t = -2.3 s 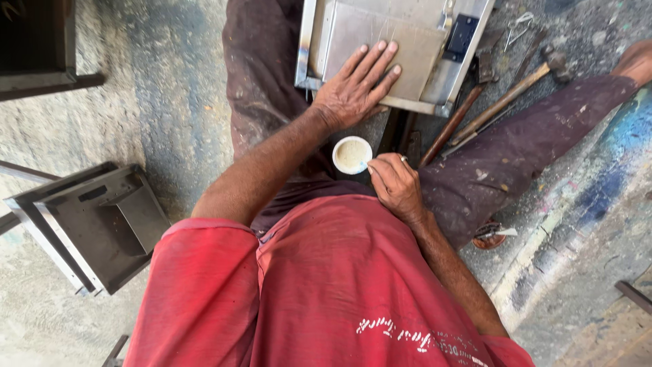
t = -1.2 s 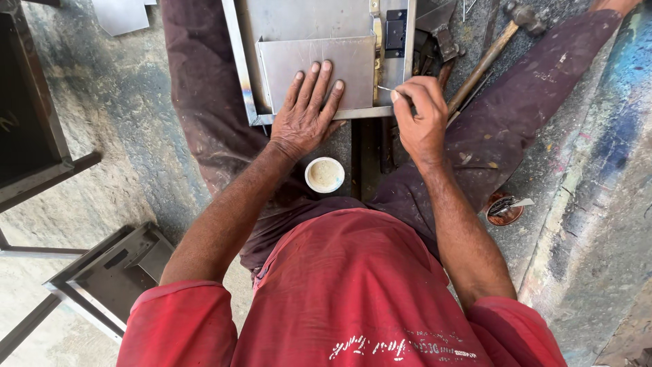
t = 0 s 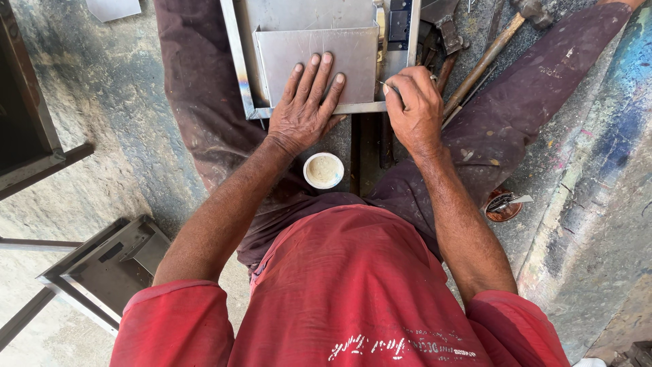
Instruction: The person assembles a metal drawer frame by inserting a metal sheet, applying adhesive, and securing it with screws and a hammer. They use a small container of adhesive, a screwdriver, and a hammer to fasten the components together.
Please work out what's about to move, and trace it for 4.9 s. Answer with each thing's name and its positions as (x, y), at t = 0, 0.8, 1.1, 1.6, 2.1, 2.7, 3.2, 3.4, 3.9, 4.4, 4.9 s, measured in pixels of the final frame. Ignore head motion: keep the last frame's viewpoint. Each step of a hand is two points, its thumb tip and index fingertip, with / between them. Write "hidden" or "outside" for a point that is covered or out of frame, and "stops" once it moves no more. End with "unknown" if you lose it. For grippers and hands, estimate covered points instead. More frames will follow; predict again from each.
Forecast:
thin metal applicator stick: (385, 85) (384, 82) (384, 82) (355, 157) (352, 152) (340, 179) (338, 177) (338, 178) (343, 186) (351, 169) (423, 94)
left hand: (346, 118)/(342, 74) (347, 117)/(342, 73) (346, 117)/(343, 74) (345, 119)/(339, 74) (346, 118)/(341, 73) (347, 118)/(341, 74) (346, 118)/(341, 73) (345, 118)/(341, 74) (345, 118)/(340, 75) (345, 116)/(342, 71) (356, 99)/(352, 60)
right hand: (389, 87)/(391, 84) (386, 84)/(387, 78) (387, 85)/(387, 80) (372, 160)/(369, 152) (366, 158)/(363, 150) (343, 184)/(341, 178) (341, 184)/(338, 177) (341, 185)/(339, 178) (351, 192)/(351, 186) (361, 174)/(362, 167) (434, 104)/(435, 100)

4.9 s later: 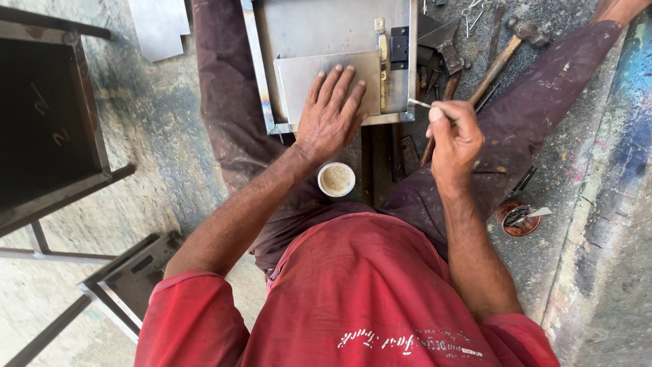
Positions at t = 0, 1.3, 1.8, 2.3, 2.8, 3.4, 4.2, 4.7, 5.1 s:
thin metal applicator stick: (423, 104) (430, 69) (423, 72) (426, 73) (427, 72) (410, 76) (382, 118) (390, 111) (397, 78)
left hand: (365, 114)/(360, 80) (385, 77)/(387, 53) (382, 77)/(385, 54) (382, 78)/(384, 38) (382, 79)/(384, 46) (382, 78)/(382, 49) stops
right hand: (434, 112)/(434, 109) (441, 76)/(440, 74) (433, 79)/(432, 78) (436, 78)/(435, 77) (438, 78)/(436, 77) (419, 79)/(418, 78) (390, 109)/(390, 112) (399, 105)/(399, 108) (405, 80)/(405, 77)

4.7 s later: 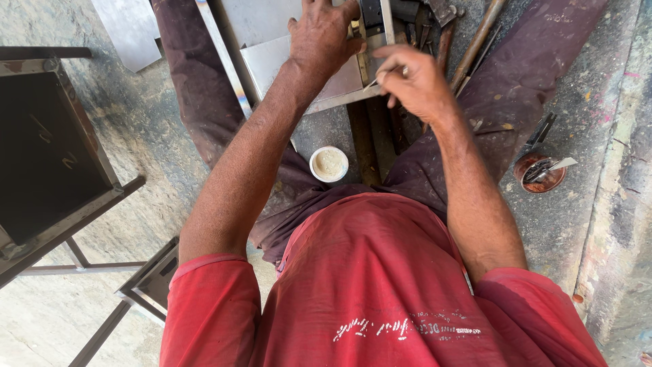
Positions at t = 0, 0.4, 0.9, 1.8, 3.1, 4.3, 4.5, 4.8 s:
thin metal applicator stick: (374, 83) (375, 45) (370, 47) (368, 45) (394, 11) outside stops
right hand: (383, 74)/(383, 78) (384, 45)/(383, 42) (372, 47)/(372, 42) (369, 44)/(371, 38) (406, 18)/(405, 10) outside outside outside

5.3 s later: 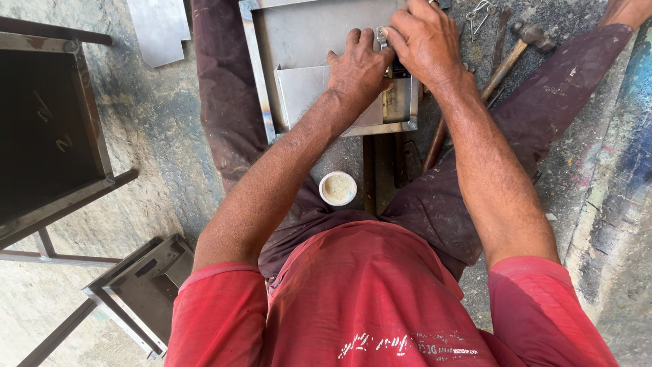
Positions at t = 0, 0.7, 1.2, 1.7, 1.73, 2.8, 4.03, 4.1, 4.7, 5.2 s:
thin metal applicator stick: (383, 31) (457, 41) (457, 72) (392, 69) (391, 68) (388, 61) (583, 162) (600, 165) outside (387, 180)
left hand: (390, 87)/(389, 59) (389, 87)/(389, 59) (382, 99)/(381, 54) (352, 146)/(355, 93) (352, 144)/(355, 92) (347, 133)/(354, 104) (342, 135)/(349, 99) (343, 135)/(348, 99) (340, 138)/(346, 98) (345, 134)/(354, 98)
right hand: (378, 24)/(387, 21) (468, 42)/(474, 42) (462, 60)/(469, 45) (397, 72)/(403, 63) (396, 70)/(401, 63) (391, 62)/(392, 64) (601, 146)/(600, 152) (614, 155)/(614, 157) outside (396, 181)/(396, 175)

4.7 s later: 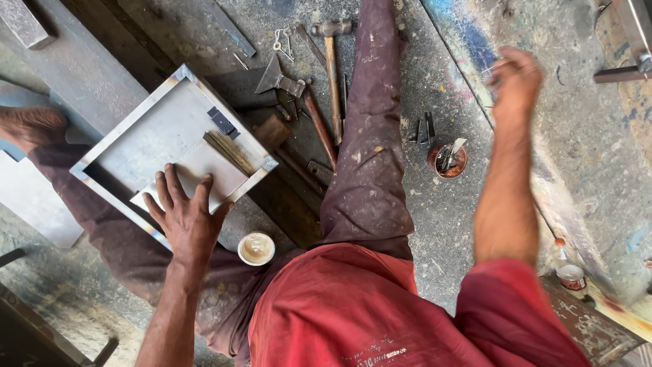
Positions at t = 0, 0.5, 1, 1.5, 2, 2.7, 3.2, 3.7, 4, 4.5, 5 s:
thin metal applicator stick: (494, 66) (279, 219) (270, 247) (272, 248) (270, 247) (229, 131) (225, 134) (226, 133) stops
left hand: (231, 208)/(210, 178) (237, 201)/(218, 173) (239, 192)/(219, 171) (241, 188)/(221, 168) (241, 188)/(221, 167) (235, 200)/(220, 176) stops
right hand: (496, 61)/(504, 41) (286, 215)/(283, 211) (272, 248)/(270, 245) (274, 249)/(271, 246) (273, 247)/(271, 244) (237, 131)/(235, 128) (228, 132)/(228, 132) (229, 129)/(229, 130) (232, 135)/(229, 135) stops

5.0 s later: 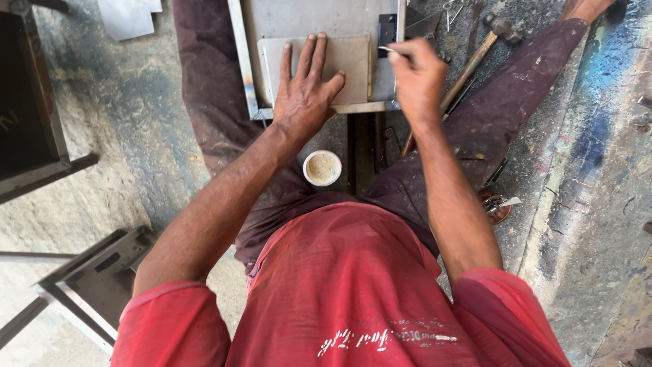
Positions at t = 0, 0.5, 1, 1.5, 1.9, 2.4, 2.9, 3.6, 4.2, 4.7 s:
thin metal applicator stick: (387, 49) (340, 173) (334, 175) (333, 174) (333, 174) (352, 165) (368, 85) (270, 47) (269, 43) (273, 42)
left hand: (331, 111)/(340, 80) (328, 94)/(340, 74) (329, 93)/(344, 70) (333, 93)/(345, 69) (331, 86)/(346, 69) (339, 86)/(347, 65) (338, 103)/(350, 67) (350, 100)/(357, 74) stops
right hand: (392, 54)/(389, 52) (345, 173)/(345, 169) (337, 179)/(337, 174) (336, 177)/(336, 173) (335, 176)/(336, 173) (365, 167)/(366, 163) (385, 90)/(388, 84) (273, 48)/(271, 43) (275, 44)/(273, 38) (277, 46)/(278, 37)

